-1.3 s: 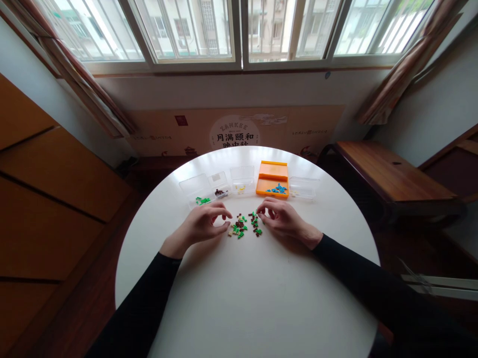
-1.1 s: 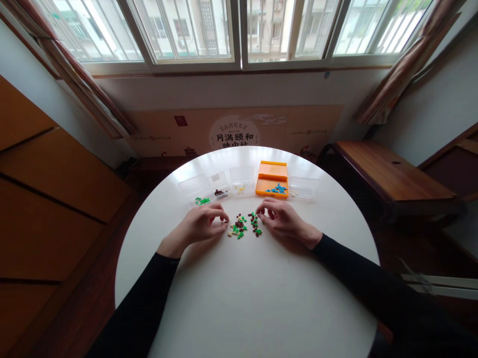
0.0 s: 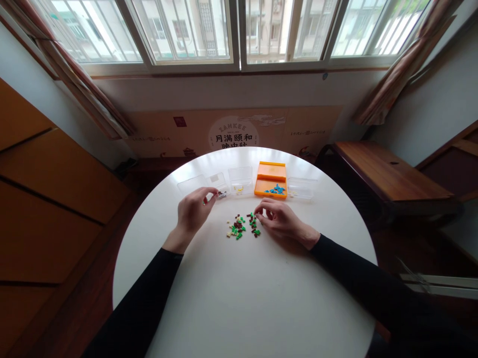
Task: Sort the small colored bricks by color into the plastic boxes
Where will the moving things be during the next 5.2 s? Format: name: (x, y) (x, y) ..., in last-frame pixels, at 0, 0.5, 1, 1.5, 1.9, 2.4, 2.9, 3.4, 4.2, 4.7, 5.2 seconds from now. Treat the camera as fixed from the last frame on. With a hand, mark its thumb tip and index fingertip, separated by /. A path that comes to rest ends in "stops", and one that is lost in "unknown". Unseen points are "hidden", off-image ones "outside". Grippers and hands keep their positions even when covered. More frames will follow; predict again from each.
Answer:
small brown brick: (236, 218) (236, 218) (236, 218) (235, 215) (217, 194) hidden hidden hidden hidden hidden hidden
small brown brick: (238, 216) (238, 216) (238, 216) (238, 216) (238, 216) (238, 216) (239, 215) (249, 212) (246, 209) (215, 192) hidden
left hand: (215, 195)/(216, 194) (213, 191)/(215, 188) (234, 216)/(234, 216) (235, 215)/(235, 218) (214, 193)/(215, 194) (228, 202)/(230, 202) (238, 216)/(240, 217) (249, 215)/(250, 215) (245, 209)/(244, 210) (211, 191)/(212, 193) (230, 203)/(230, 205)

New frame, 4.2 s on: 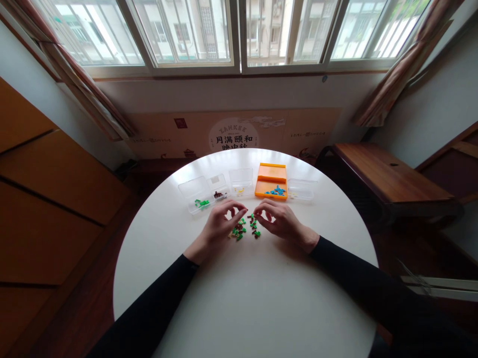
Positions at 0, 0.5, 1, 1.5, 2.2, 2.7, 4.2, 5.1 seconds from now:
small brown brick: (247, 210) (216, 193) hidden hidden hidden hidden hidden hidden
small brown brick: (249, 218) (249, 218) (249, 218) (249, 217) (242, 206) (215, 192) hidden hidden
left hand: (246, 210)/(245, 212) (213, 192)/(213, 194) (231, 204)/(231, 206) (248, 218)/(249, 218) (240, 208)/(240, 210) (211, 195)/(213, 194) (239, 227)/(236, 227) (237, 227)/(239, 226)

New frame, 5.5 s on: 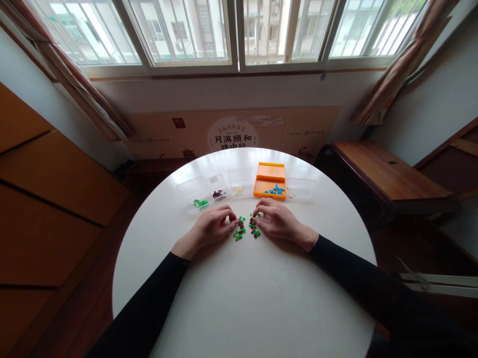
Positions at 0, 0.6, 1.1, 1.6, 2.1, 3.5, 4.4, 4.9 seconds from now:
small brown brick: (236, 221) (249, 218) (249, 218) (248, 218) (214, 193) hidden hidden hidden
left hand: (237, 222)/(235, 225) (247, 219)/(247, 219) (247, 219)/(247, 219) (247, 220)/(246, 220) (211, 193)/(212, 195) (240, 225)/(240, 225) (230, 219)/(231, 219) (224, 221)/(225, 224)

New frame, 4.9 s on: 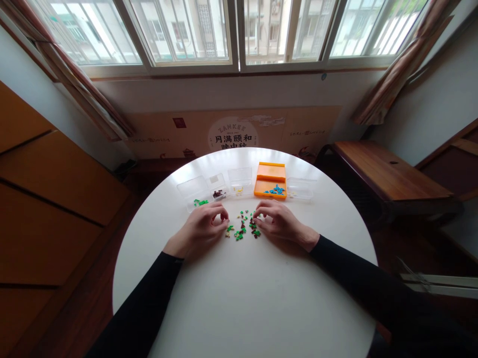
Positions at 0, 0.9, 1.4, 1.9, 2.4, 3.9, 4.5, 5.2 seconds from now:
small brown brick: (228, 220) (217, 194) hidden hidden hidden hidden hidden hidden
small green brick: hidden hidden hidden hidden (244, 213) (199, 201) hidden hidden
left hand: (225, 221)/(225, 224) (215, 192)/(215, 193) (233, 218)/(235, 220) (229, 223)/(233, 224) (244, 219)/(243, 215) (196, 202)/(197, 202) (225, 233)/(229, 230) (231, 233)/(232, 232)
right hand: (255, 220)/(255, 222) (255, 218)/(255, 220) (256, 218)/(254, 217) (255, 220)/(253, 221) (253, 215)/(255, 217) (263, 208)/(263, 212) stops

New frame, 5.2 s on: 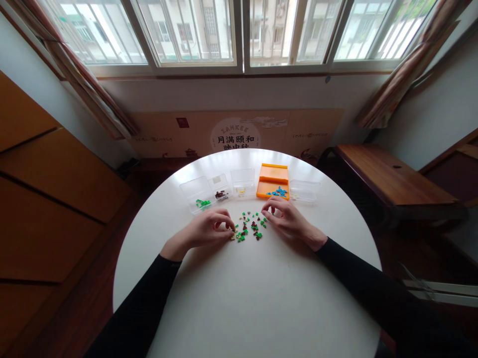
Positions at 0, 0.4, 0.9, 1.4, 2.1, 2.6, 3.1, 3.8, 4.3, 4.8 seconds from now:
long green brick: (235, 230) (220, 214) (199, 202) (200, 202) hidden hidden hidden hidden hidden hidden
small green brick: hidden hidden (266, 218) (264, 219) (260, 211) (255, 214) (250, 213) (203, 201) (203, 203) hidden
tiny green brick: hidden hidden hidden hidden hidden hidden hidden (272, 215) (271, 211) (264, 207)
left hand: (234, 235)/(235, 234) (220, 215)/(219, 216) (198, 202)/(197, 203) (199, 203)/(197, 204) (241, 214)/(238, 211) (254, 215)/(253, 214) (251, 215)/(249, 215) (202, 201)/(201, 202) (202, 202)/(200, 205) (230, 207)/(230, 204)
right hand: (265, 212)/(265, 216) (265, 213)/(265, 216) (269, 215)/(267, 217) (269, 219)/(266, 221) (261, 210)/(262, 213) (256, 213)/(257, 216) (260, 208)/(260, 214) (280, 217)/(275, 215) (273, 211)/(274, 214) (265, 207)/(265, 211)

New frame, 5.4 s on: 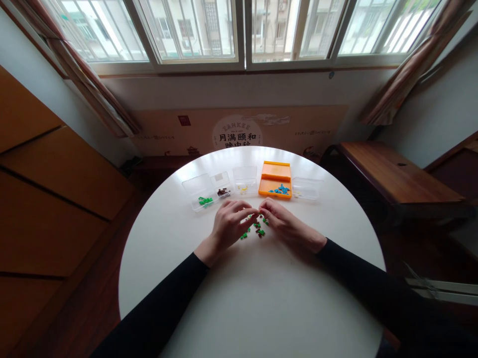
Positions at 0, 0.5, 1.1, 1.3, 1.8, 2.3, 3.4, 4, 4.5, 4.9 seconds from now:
tiny green brick: (258, 211) (229, 197) (200, 199) (200, 200) hidden hidden hidden hidden hidden hidden
small green brick: hidden (247, 211) (247, 211) (247, 211) (247, 211) (250, 212) (244, 207) (204, 199) (204, 199) hidden
left hand: (257, 213)/(257, 213) (227, 197)/(227, 199) (199, 198)/(198, 200) (198, 198)/(198, 201) (228, 200)/(229, 202) (250, 214)/(252, 213) (243, 206)/(242, 206) (202, 198)/(201, 199) (201, 199)/(202, 200) (209, 194)/(209, 197)
right hand: (261, 210)/(263, 217) (265, 210)/(265, 214) (263, 212)/(262, 212) (264, 212)/(262, 213) (263, 212)/(262, 213) (262, 211)/(261, 212) (261, 213)/(258, 212) (272, 218)/(266, 219) (266, 218)/(265, 221) (266, 210)/(266, 213)

